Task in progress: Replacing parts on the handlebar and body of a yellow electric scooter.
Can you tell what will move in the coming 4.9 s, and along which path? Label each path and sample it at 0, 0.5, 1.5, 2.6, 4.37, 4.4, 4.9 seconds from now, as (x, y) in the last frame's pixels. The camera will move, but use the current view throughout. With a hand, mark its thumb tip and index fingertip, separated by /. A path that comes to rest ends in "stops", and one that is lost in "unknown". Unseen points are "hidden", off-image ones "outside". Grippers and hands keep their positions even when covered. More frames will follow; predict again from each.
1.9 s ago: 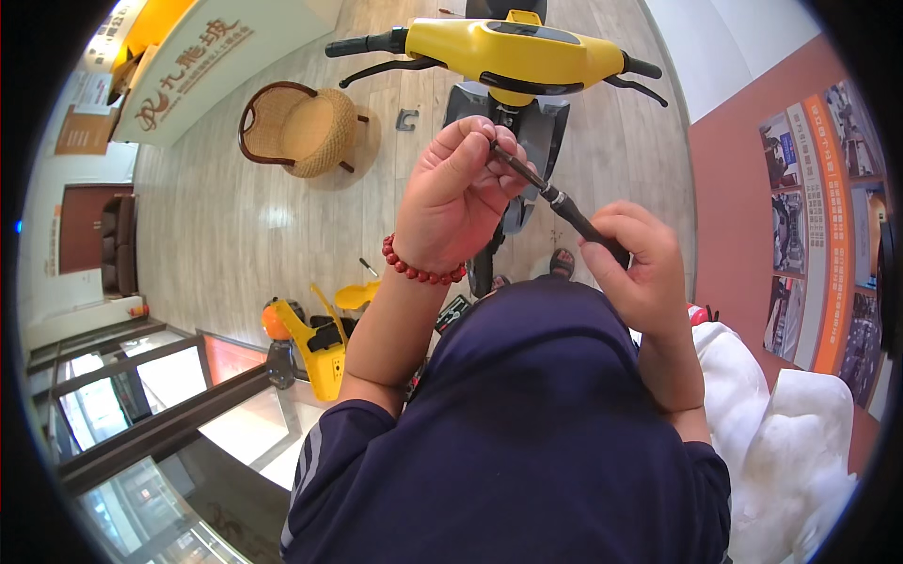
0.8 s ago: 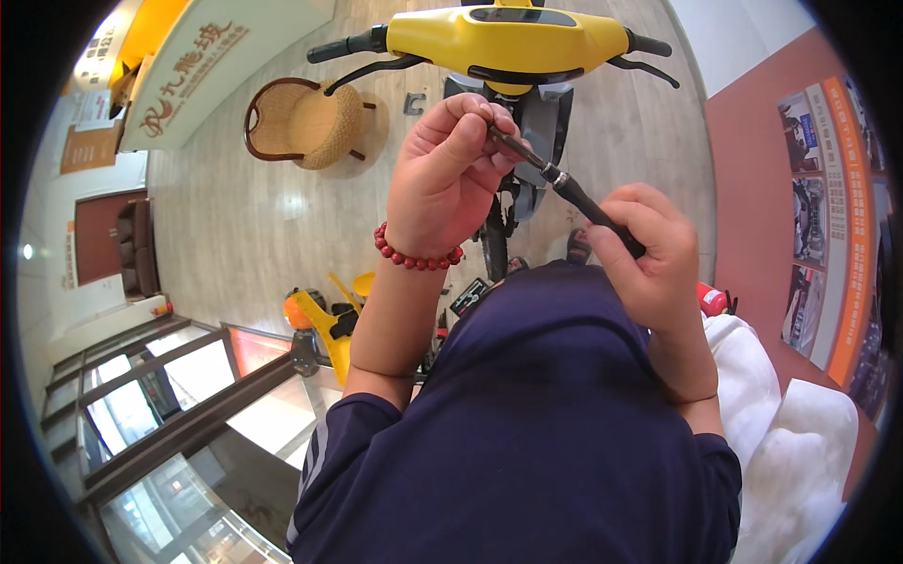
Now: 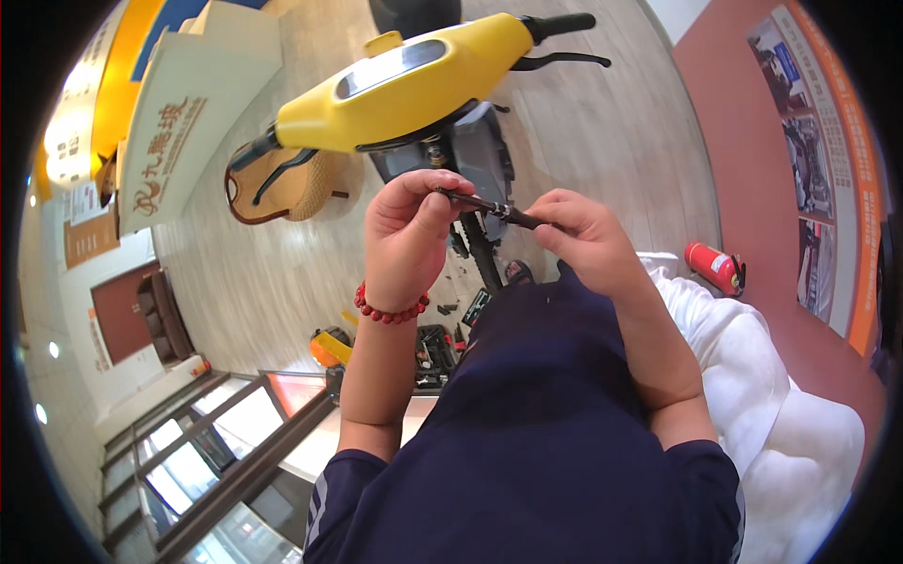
black-handled screwdriver: (514, 216) (540, 174) (500, 125) (490, 120) stops
small dark screw: (440, 190) (519, 136) (473, 88) (455, 91) stops
left hand: (437, 201)/(446, 180) (512, 139)/(523, 131) (464, 97)/(483, 82) (460, 105)/(471, 87) (471, 110)/(478, 94) stops
right hand: (536, 233)/(524, 223) (552, 191)/(547, 175) (507, 150)/(508, 136) (502, 141)/(502, 127) (499, 141)/(490, 135) (501, 139)/(492, 132) (499, 135)/(490, 127)

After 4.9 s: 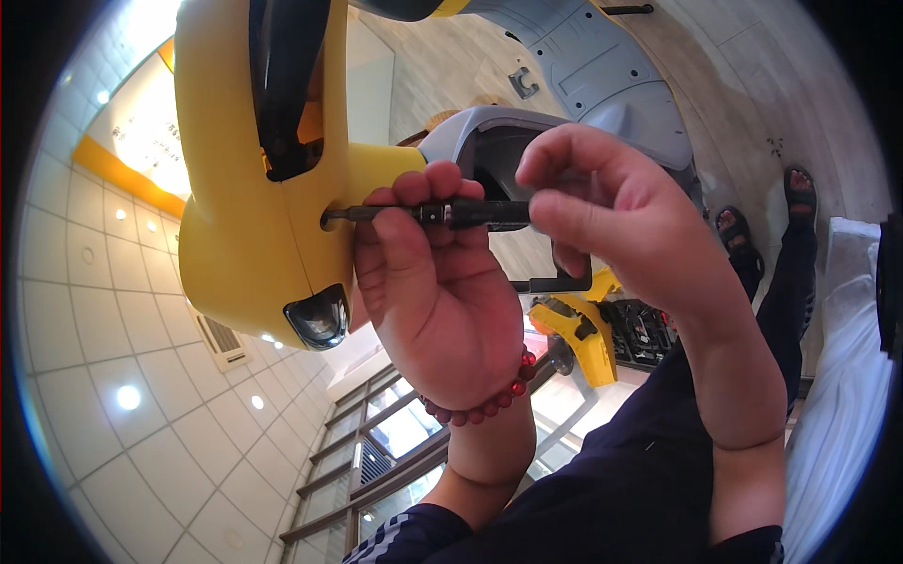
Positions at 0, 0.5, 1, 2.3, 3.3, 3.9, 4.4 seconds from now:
black-handled screwdriver: (463, 213) (471, 214) (463, 215) (612, 274) (777, 353) (759, 383) (733, 421)
left hand: (367, 247)/(376, 194) (371, 241)/(377, 180) (349, 251)/(364, 174) (415, 297)/(462, 286) (634, 427)/(639, 432) (661, 439)/(662, 435) (626, 458)/(632, 460)
right hand: (529, 203)/(509, 181) (533, 219)/(513, 190) (530, 230)/(504, 210) (660, 285)/(648, 264) (782, 371)/(788, 361) (741, 420)/(776, 380) (713, 461)/(748, 430)

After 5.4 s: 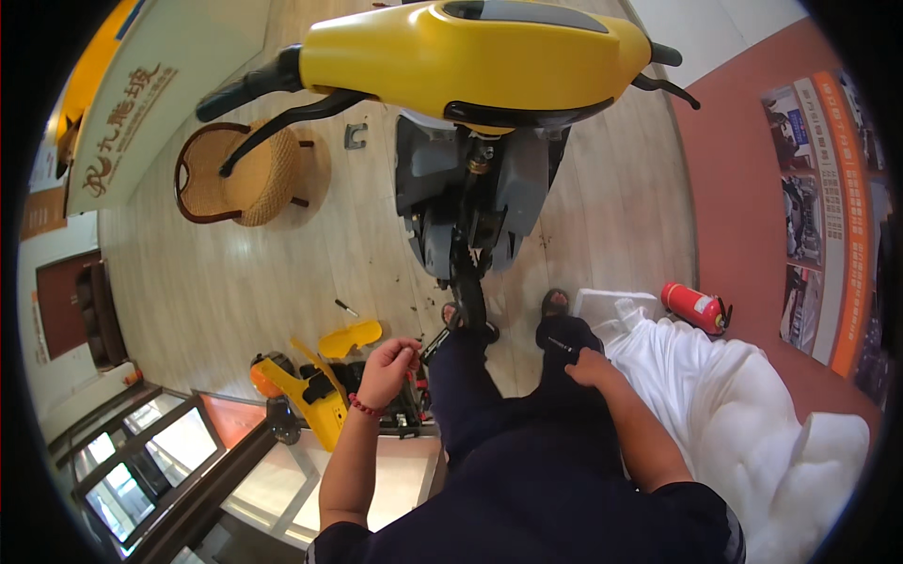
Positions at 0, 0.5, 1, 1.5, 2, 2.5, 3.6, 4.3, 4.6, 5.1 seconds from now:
black-handled screwdriver: (571, 352) (571, 208) (544, 210) (544, 304) (553, 227) (539, 192) (514, 184) (531, 187) (548, 177) (559, 187)
left hand: (410, 350)/(418, 349) (439, 260)/(449, 259) (425, 243)/(429, 248) (418, 232)/(426, 234) (435, 243)/(435, 232) (461, 243)/(452, 245) (458, 253)/(455, 239) (469, 251)/(459, 238) (487, 236)/(483, 224) (559, 204)/(562, 203)
right hand: (566, 368)/(584, 359) (563, 209)/(560, 219) (540, 210)/(537, 217) (541, 309)/(538, 315) (548, 230)/(546, 236) (536, 194)/(534, 199) (511, 192)/(504, 194) (528, 195)/(523, 193) (545, 183)/(541, 175) (560, 197)/(553, 185)

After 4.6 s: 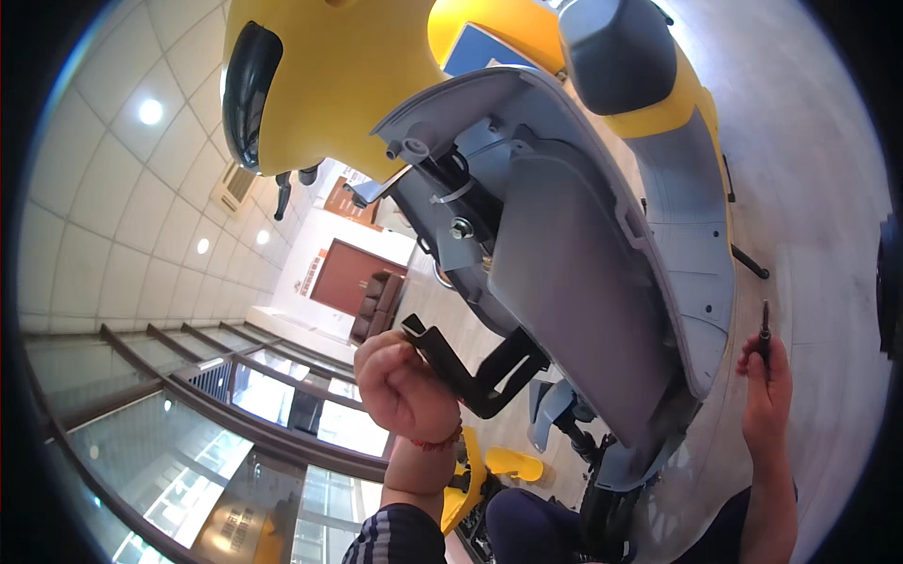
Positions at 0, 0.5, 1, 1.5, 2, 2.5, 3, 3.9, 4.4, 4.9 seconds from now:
black-handled screwdriver: (765, 343) (705, 352) (638, 332) (625, 303) (635, 331) (605, 234) (517, 86) (465, 45) (456, 43) (440, 47)
small dark screw: hidden hidden (482, 220) (477, 189) (471, 185) (448, 96) hidden hidden hidden hidden
left hand: (395, 364)/(396, 343) (437, 341)/(456, 344) (421, 232)/(475, 182) (431, 194)/(464, 170) (424, 196)/(468, 170) (407, 118)/(452, 93) (366, 20)/outside (347, 12)/outside (354, 75)/(393, 42) (210, 41)/(236, 11)
right hand: (757, 353)/(753, 337) (701, 379)/(690, 343) (657, 378)/(659, 338) (644, 370)/(655, 337) (652, 382)/(667, 353) (632, 304)/(642, 273) (554, 152)/(565, 122) (542, 81)/(581, 106) (542, 77)/(555, 106) (514, 127)/(514, 137)

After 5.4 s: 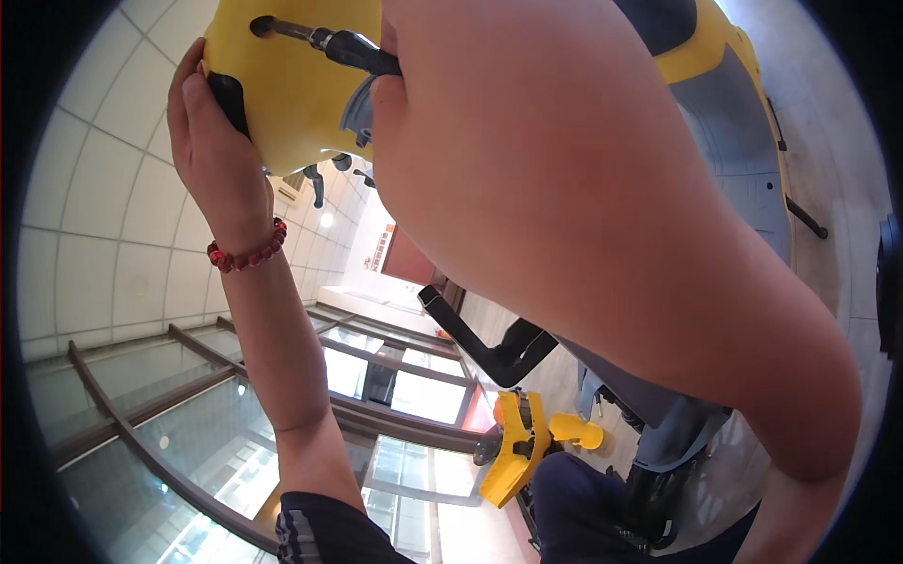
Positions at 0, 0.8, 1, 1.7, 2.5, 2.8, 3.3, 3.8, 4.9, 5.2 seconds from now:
black-handled screwdriver: (353, 51) (341, 62) (337, 62) (339, 50) (345, 40) (363, 40) (378, 65) (377, 45) (403, 61) (395, 45)
left hand: (193, 77)/(214, 46) (184, 76)/(208, 42) (184, 83)/(206, 48) (193, 75)/(209, 45) (294, 123)/(290, 90) (376, 66)/(409, 74) (346, 37)/(365, 45) (366, 29)/(392, 44) (358, 20)/(387, 39) (354, 23)/(394, 45)
right hand: (451, 123)/(462, 126) (421, 170)/(428, 167) (416, 179)/(423, 175) (437, 163)/(442, 161) (388, 18)/(417, 25) (381, 11)/(399, 48) (408, 71)/(425, 51) (390, 77)/(417, 74) (408, 71)/(422, 35) (416, 61)/(433, 55)

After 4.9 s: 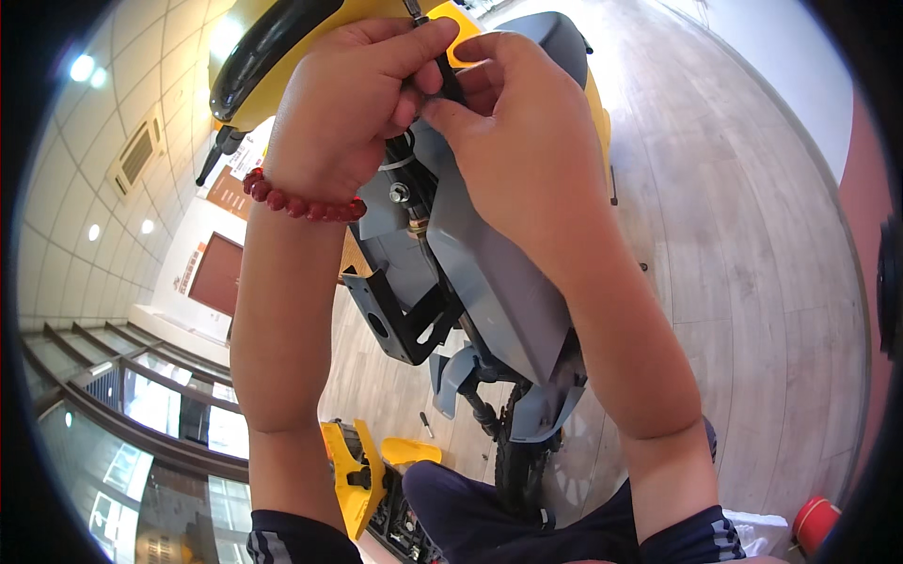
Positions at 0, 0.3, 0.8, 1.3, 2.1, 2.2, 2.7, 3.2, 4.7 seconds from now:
black-handled screwdriver: (446, 73) (451, 61) (460, 61) (456, 62) (446, 61) (459, 51) (453, 51) (448, 62) (441, 42)
left hand: (441, 27)/(440, 52) (447, 30)/(450, 60) (453, 25)/(452, 58) (452, 24)/(458, 45) (441, 22)/(439, 47) (443, 18)/(442, 43) (441, 19)/(439, 53) (438, 21)/(440, 48) (425, 15)/(429, 27)
right hand: (456, 84)/(464, 63) (462, 80)/(457, 79) (465, 67)/(454, 66) (446, 94)/(450, 99) (447, 80)/(452, 83) (468, 66)/(476, 70) (457, 65)/(456, 75) (442, 60)/(431, 88) (447, 58)/(465, 82)

